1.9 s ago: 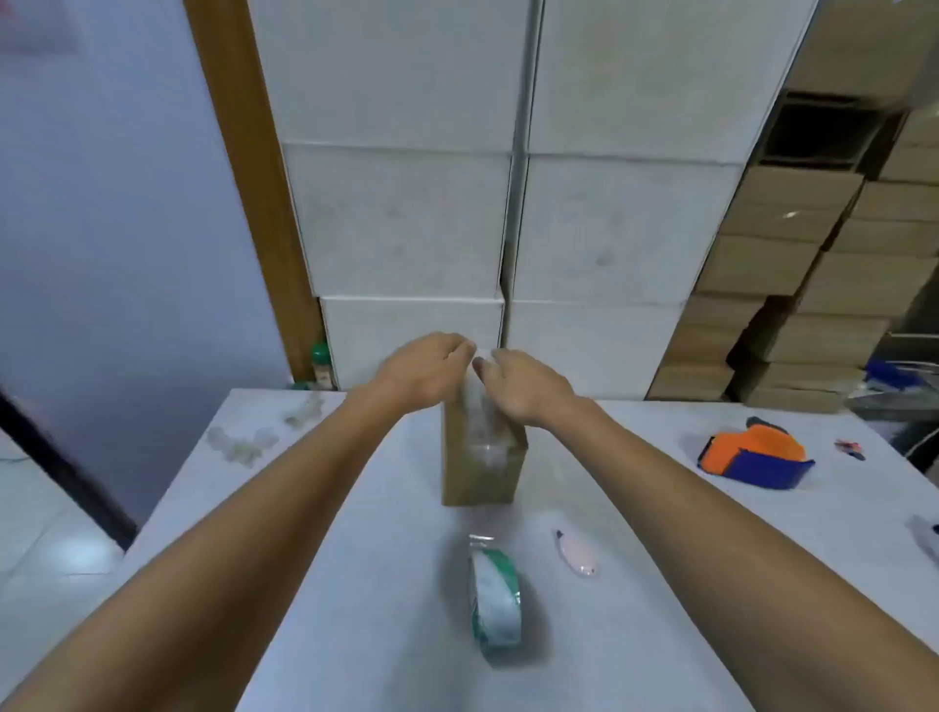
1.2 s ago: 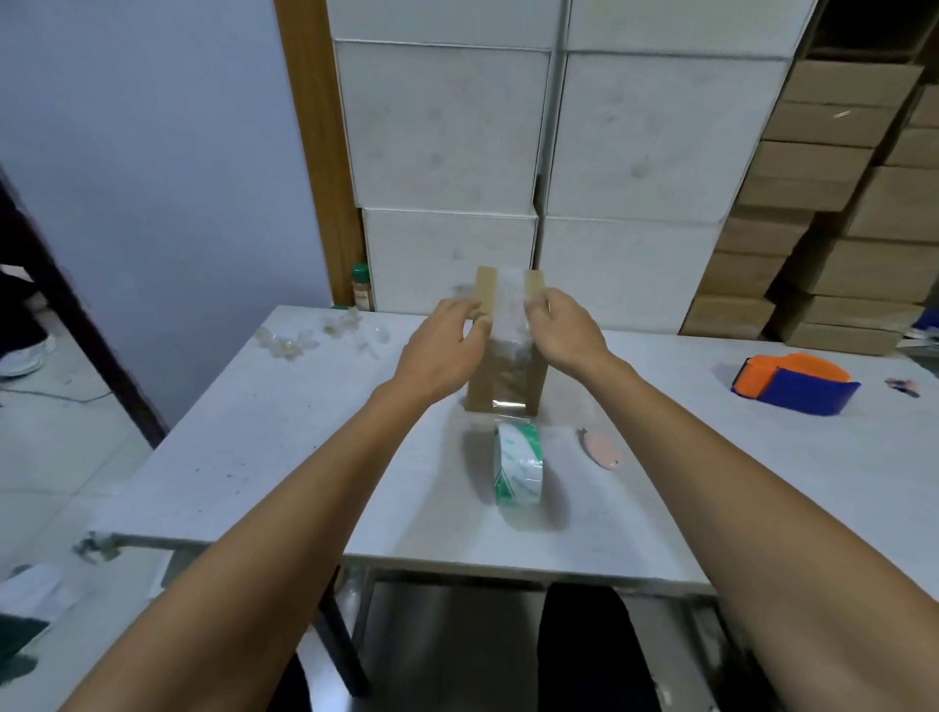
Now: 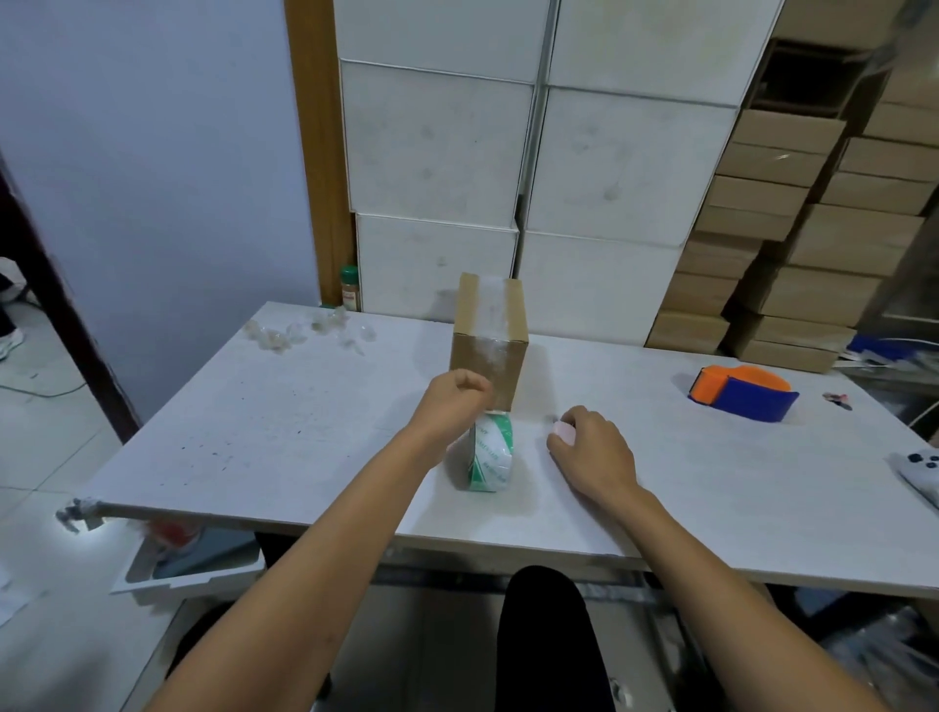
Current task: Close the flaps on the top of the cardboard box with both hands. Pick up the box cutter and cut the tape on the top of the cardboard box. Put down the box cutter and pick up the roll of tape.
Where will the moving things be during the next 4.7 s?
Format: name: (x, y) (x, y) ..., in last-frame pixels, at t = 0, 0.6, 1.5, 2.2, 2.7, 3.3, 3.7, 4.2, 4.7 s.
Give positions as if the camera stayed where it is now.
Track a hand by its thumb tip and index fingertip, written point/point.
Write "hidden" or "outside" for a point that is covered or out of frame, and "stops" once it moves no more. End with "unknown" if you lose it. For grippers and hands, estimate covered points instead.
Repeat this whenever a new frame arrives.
clear tape roll with green-white core: (491, 452) (491, 452) (491, 452) (491, 452) (489, 444) (464, 451) (453, 443) (436, 448) (433, 448)
small pink box cutter: (563, 432) (529, 365) (500, 340) (488, 340) (543, 379) (553, 403) (560, 419) stops
left hand: (488, 399)/(491, 391) (499, 381)/(502, 382) (482, 354)/(494, 360) (476, 357)/(494, 360) (466, 354)/(469, 354) (437, 376)/(433, 364) (424, 393)/(415, 375) (384, 413)/(364, 373) (373, 438)/(381, 424)
right hand: (554, 430)/(563, 427) (512, 367)/(517, 367) (495, 342)/(488, 343) (490, 345)/(484, 345) (537, 381)/(533, 382) (550, 409)/(562, 399) (420, 462)/(457, 386) (413, 470)/(438, 383) (407, 474)/(432, 388)

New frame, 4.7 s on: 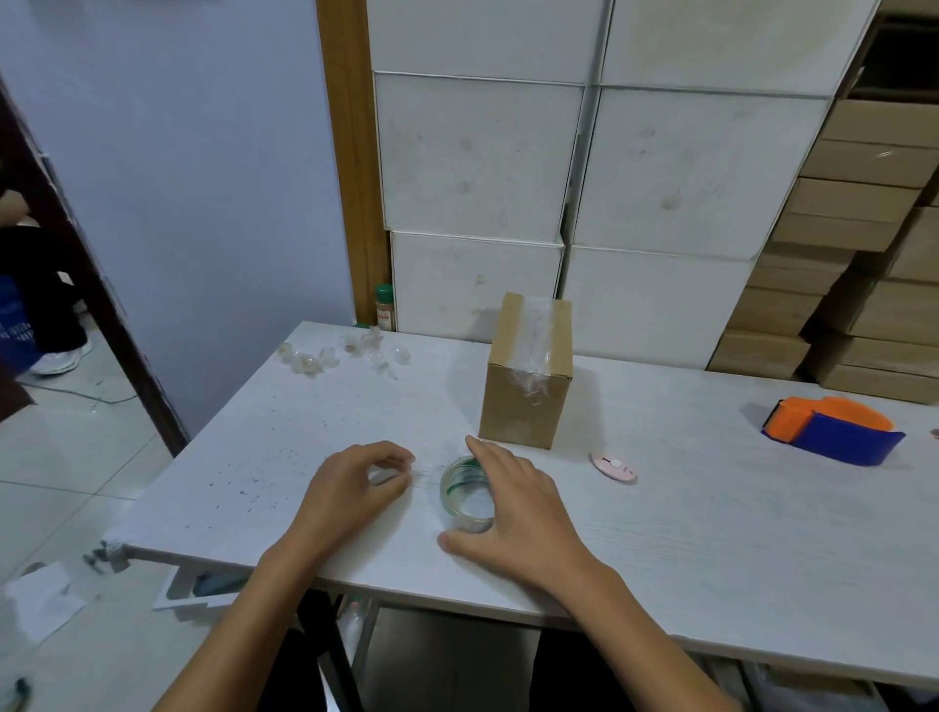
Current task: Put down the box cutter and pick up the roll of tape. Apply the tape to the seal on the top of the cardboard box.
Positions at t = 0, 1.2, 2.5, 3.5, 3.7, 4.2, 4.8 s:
left hand: (405, 478)/(413, 464) (396, 453)/(404, 438) (515, 380)/(523, 367) (516, 376)/(524, 357) (515, 378)/(525, 357) (415, 436)/(465, 408) (439, 438)/(446, 440)
right hand: (440, 527)/(468, 427) (550, 404)/(552, 384) (542, 380)/(541, 366) (545, 379)/(545, 364) (544, 378)/(546, 364) (535, 366)/(530, 354) (458, 438)/(465, 416)

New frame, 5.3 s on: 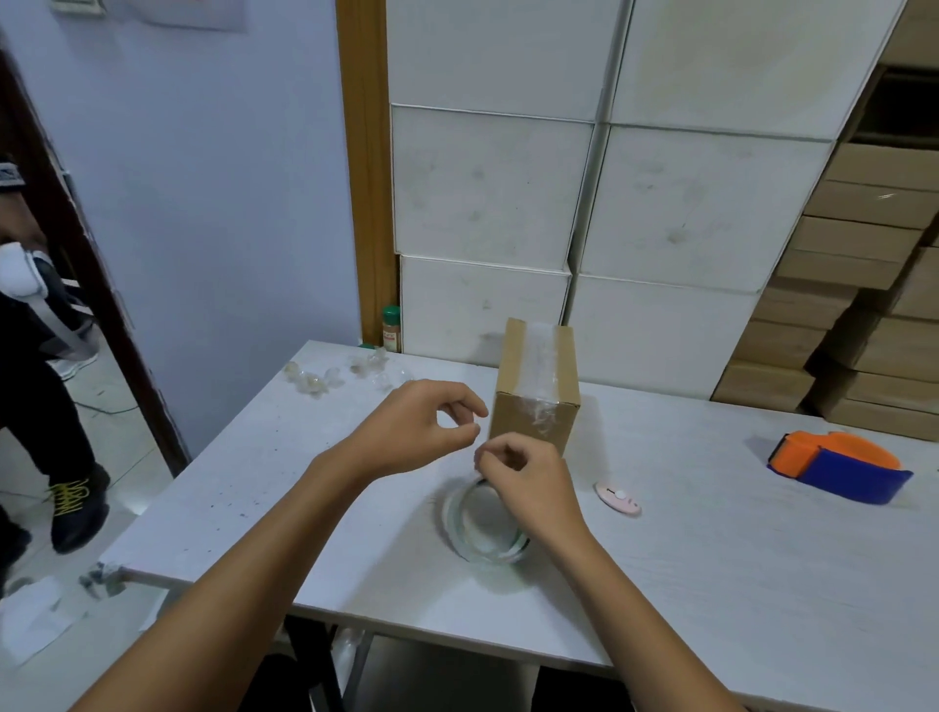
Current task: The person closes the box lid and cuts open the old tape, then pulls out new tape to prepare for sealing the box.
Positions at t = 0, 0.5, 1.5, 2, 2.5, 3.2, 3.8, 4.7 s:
clear tape roll with green-white core: (486, 521) (527, 496) (520, 503) (522, 503) (517, 505) (516, 504) (525, 510) (521, 502)
left hand: (472, 424)/(484, 414) (536, 412)/(550, 397) (525, 432)/(541, 419) (532, 441)/(540, 437) (532, 438)/(542, 446) (524, 434)/(537, 435) (529, 476)/(516, 429) (528, 506)/(513, 461)
right hand: (485, 459)/(476, 466) (538, 443)/(525, 441) (530, 445)/(521, 455) (538, 451)/(525, 453) (538, 457)/(544, 434) (537, 443)/(527, 447) (540, 448)/(532, 458) (516, 534)/(533, 456)

